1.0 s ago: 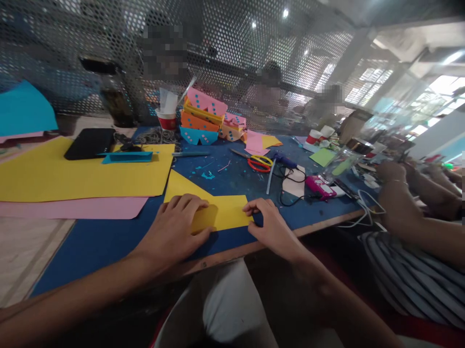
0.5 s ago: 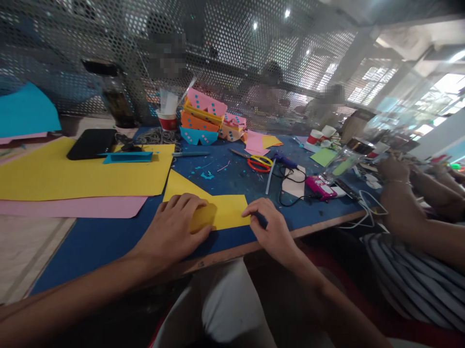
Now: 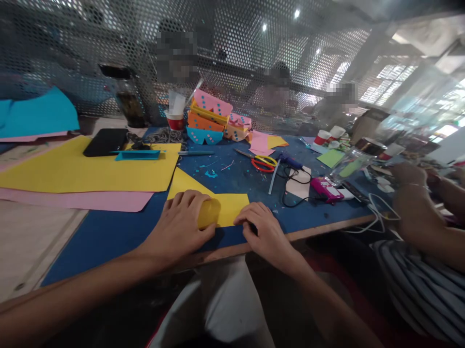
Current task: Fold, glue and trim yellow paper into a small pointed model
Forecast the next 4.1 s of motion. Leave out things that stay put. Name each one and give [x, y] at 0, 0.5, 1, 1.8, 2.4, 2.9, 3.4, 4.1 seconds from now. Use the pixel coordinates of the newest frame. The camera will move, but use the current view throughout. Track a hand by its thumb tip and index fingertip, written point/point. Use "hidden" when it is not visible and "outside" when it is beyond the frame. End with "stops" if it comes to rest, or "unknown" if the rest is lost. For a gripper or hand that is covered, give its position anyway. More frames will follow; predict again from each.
yellow paper folded into a triangle: [206, 203] [205, 203] [200, 204] [192, 207] [192, 206] [193, 199] [192, 193] [197, 194]
left hand: [210, 221]/[209, 203] [202, 223]/[205, 197] [188, 224]/[191, 195] [162, 225]/[165, 197] [145, 219]/[146, 194] [191, 226]/[194, 234] [200, 220]/[199, 223] [203, 222]/[198, 222]
right hand: [248, 223]/[236, 227] [247, 222]/[236, 227] [247, 222]/[237, 227] [247, 221]/[237, 227] [246, 221]/[236, 228] [219, 223]/[215, 226] [216, 226]/[208, 219] [232, 227]/[220, 218]

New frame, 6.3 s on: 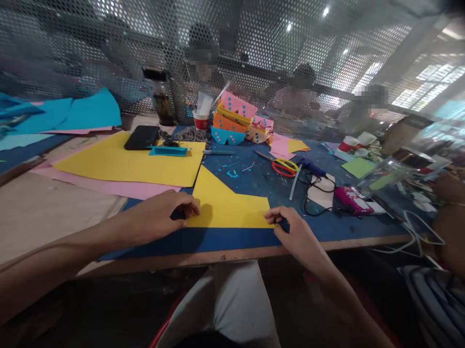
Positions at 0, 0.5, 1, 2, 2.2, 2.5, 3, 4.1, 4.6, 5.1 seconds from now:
yellow paper folded into a triangle: [217, 205] [221, 201] [216, 190] [222, 196] [223, 199] [219, 202] [217, 204] stops
left hand: [182, 221]/[197, 215] [203, 214]/[210, 212] [228, 216]/[225, 217] [216, 222]/[221, 217] [208, 221]/[215, 216] [195, 216]/[200, 212] [184, 220]/[195, 212] [201, 199]/[207, 196] [214, 184]/[227, 185] [217, 182]/[224, 185]
right hand: [279, 230]/[264, 219] [272, 217]/[258, 212] [240, 225]/[232, 219] [271, 228]/[257, 218] [277, 229]/[264, 217] [279, 229]/[265, 217] [280, 228]/[266, 218] [258, 209]/[252, 196] [252, 212]/[253, 200] [251, 212]/[254, 199]

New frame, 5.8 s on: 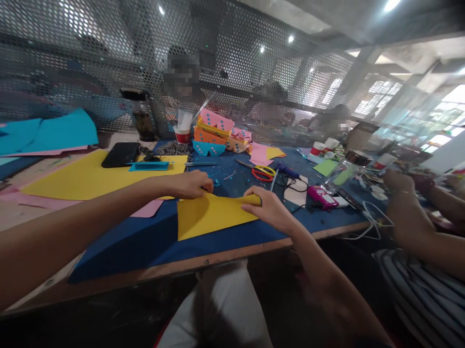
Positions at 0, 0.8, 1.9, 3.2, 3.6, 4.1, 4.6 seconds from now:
yellow paper folded into a triangle: [207, 215] [218, 189] [195, 228] [197, 250] stops
left hand: [202, 194]/[208, 195] [208, 168]/[212, 165] [187, 206]/[194, 202] [215, 215]/[221, 204] [216, 216]/[221, 204] [216, 216]/[221, 203] [216, 222]/[220, 204]
right hand: [243, 206]/[244, 202] [278, 176]/[271, 177] [235, 189]/[230, 190] [237, 192]/[232, 193] [237, 193]/[232, 194] [238, 195]/[232, 195] [238, 191]/[234, 189]

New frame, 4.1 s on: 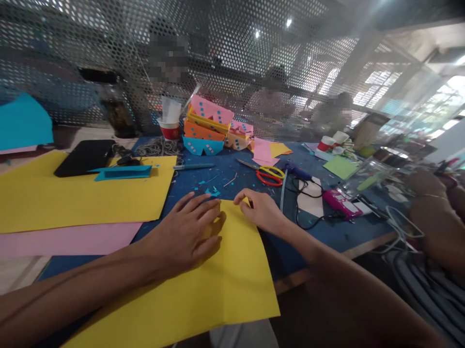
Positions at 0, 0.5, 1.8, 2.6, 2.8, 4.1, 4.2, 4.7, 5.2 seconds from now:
yellow paper folded into a triangle: [190, 288] [190, 288] [189, 289] [192, 289] [192, 290] [197, 283] [203, 271] [199, 270] [201, 265]
left hand: [216, 236]/[221, 217] [217, 246]/[220, 218] [216, 249]/[225, 218] [217, 253]/[223, 227] [217, 253]/[223, 226] [212, 257]/[222, 230] [210, 267]/[223, 238] [211, 276]/[223, 246] [210, 276]/[224, 248]
right hand: [242, 205]/[235, 205] [243, 201]/[237, 198] [252, 220]/[246, 221] [253, 225]/[246, 224] [252, 222]/[247, 223] [259, 236]/[251, 234] [259, 236]/[252, 234] [259, 242]/[251, 240] [262, 247]/[256, 244]

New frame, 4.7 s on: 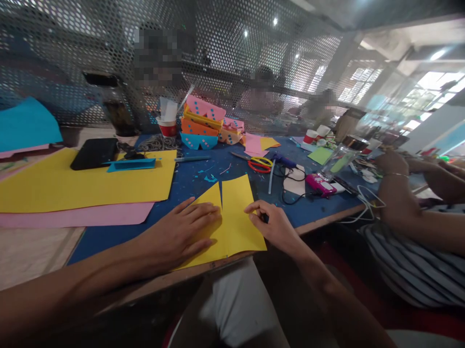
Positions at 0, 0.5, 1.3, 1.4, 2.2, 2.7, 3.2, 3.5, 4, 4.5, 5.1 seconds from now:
yellow paper folded into a triangle: [203, 237] [205, 234] [206, 214] [206, 213] [206, 211] [208, 209] [204, 212] [202, 213] [202, 214] [200, 214] [193, 232]
yellow rectangular paper strip: [240, 215] [242, 216] [241, 210] [241, 212] [243, 211] [244, 215] [245, 213] [246, 214] [247, 214] [245, 212] [225, 228]
left hand: [213, 240]/[222, 220] [213, 240]/[223, 221] [215, 249]/[224, 226] [215, 249]/[225, 226] [214, 247]/[225, 231] [214, 247]/[225, 230] [210, 276]/[229, 240] [207, 270]/[231, 240] [205, 271]/[231, 248] [207, 272]/[232, 247] [208, 228]/[215, 206]
right hand: [251, 215]/[244, 214] [253, 217]/[248, 216] [254, 216]/[248, 215] [254, 216]/[248, 215] [257, 221]/[251, 218] [258, 221]/[254, 219] [260, 223]/[252, 221] [261, 225]/[252, 222] [262, 225]/[255, 224] [262, 222]/[254, 219] [250, 230]/[238, 235]

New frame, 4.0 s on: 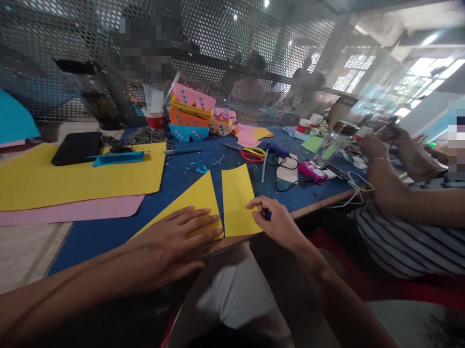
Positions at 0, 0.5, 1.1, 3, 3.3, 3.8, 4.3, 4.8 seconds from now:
yellow paper folded into a triangle: [195, 204] [193, 204] [185, 221] [191, 224] [192, 226] [191, 227] [187, 217] [187, 214]
yellow rectangular paper strip: [239, 201] [236, 199] [210, 210] hidden [237, 128] [251, 127] stops
left hand: [201, 258]/[224, 235] [203, 259]/[225, 234] [199, 215]/[207, 196] [184, 206]/[197, 206] [181, 203]/[190, 199] [185, 204]/[191, 196] [183, 190]/[184, 188] [189, 190]/[183, 198]
right hand: [255, 212]/[248, 212] [254, 209]/[247, 206] [241, 215]/[229, 220] unknown

